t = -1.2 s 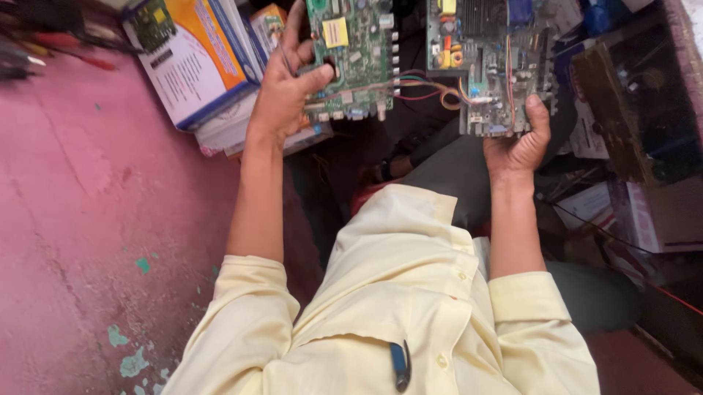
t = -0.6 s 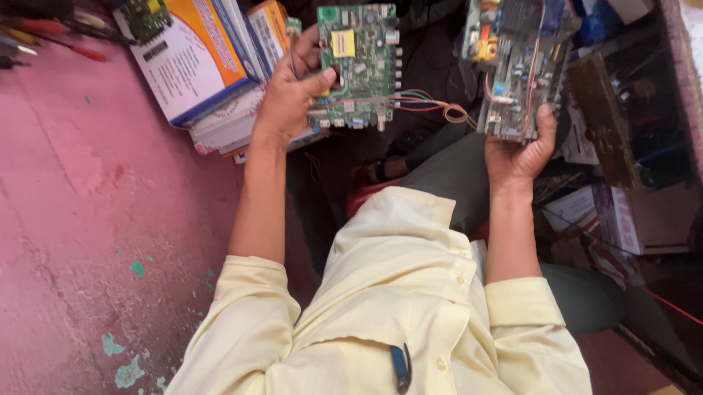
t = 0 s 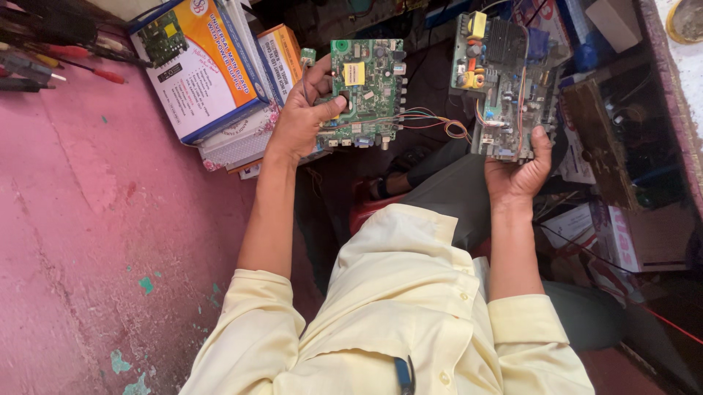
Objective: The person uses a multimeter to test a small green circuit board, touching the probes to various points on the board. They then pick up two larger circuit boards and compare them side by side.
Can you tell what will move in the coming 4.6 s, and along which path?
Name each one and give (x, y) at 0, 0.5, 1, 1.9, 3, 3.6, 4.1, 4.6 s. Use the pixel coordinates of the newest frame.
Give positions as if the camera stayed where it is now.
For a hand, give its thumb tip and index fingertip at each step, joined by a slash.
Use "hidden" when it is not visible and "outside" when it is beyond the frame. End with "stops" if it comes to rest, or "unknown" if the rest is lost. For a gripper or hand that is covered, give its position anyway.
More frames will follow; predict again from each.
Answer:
green square circuit board with yellow transformer: (364, 92) (366, 93) (360, 97) (355, 97) (358, 108) (357, 106) (365, 117) hidden
large dusty circuit board with black heatsink: (509, 88) (504, 87) (504, 92) (495, 95) (492, 95) (493, 96) (452, 102) (422, 123)
left hand: (345, 102)/(338, 56) (345, 98)/(341, 56) (323, 79)/(333, 56) (320, 83)/(328, 66) (324, 95)/(338, 79) (323, 90)/(339, 85) (348, 99)/(358, 80) (329, 94)/(381, 100)
right hand: (540, 128)/(530, 108) (538, 128)/(528, 109) (535, 128)/(524, 108) (529, 130)/(516, 108) (527, 131)/(514, 110) (528, 131)/(515, 111) (501, 131)/(484, 108) (472, 133)/(476, 104)

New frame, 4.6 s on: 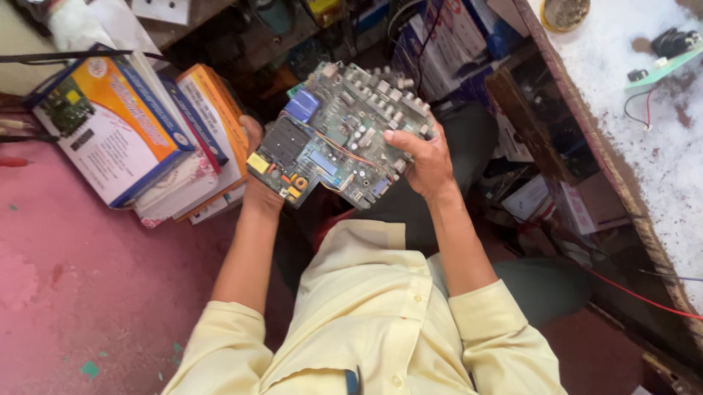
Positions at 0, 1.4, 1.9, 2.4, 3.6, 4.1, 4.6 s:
green square circuit board with yellow transformer: hidden (383, 48) (391, 50) (385, 66) hidden hidden hidden
large dusty circuit board with black heatsink: (343, 134) (383, 113) (388, 112) (385, 128) stops
long narrow green circuit board: hidden hidden hidden outside (328, 61) (327, 62) (321, 77)
right hand: (391, 135)/(391, 105) (438, 129)/(425, 112) (442, 129)/(427, 114) (435, 140)/(425, 122) (415, 139)/(407, 123) stops

